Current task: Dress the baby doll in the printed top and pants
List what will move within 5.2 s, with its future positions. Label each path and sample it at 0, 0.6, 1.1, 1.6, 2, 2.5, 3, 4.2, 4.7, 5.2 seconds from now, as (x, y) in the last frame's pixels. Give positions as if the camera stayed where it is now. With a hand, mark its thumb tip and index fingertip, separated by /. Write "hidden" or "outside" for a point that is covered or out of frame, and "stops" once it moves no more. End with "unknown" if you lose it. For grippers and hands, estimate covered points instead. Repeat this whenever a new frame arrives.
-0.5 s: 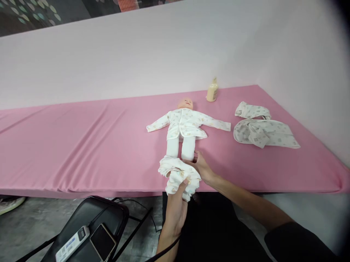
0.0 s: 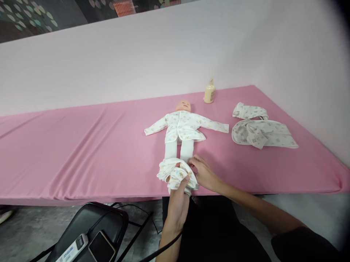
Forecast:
white printed baby pants: (177, 175) (177, 174) (176, 173) (173, 173) (175, 170) (176, 170) (174, 168) (176, 160) stops
left hand: (186, 174)/(177, 163) (183, 172)/(180, 162) (182, 173)/(182, 163) (186, 176)/(181, 166) (188, 176)/(185, 166) (191, 179)/(186, 173) (186, 179)/(182, 176) (183, 178)/(177, 173) (184, 180)/(182, 175) (184, 180)/(184, 175)
right hand: (189, 171)/(188, 169) (187, 169)/(188, 175) (190, 184)/(182, 170) (189, 179)/(181, 173) (187, 174)/(186, 169) (187, 170)/(187, 165) (187, 173)/(185, 163) (195, 143)/(194, 143) (180, 136)/(181, 140) (170, 160)/(172, 157)

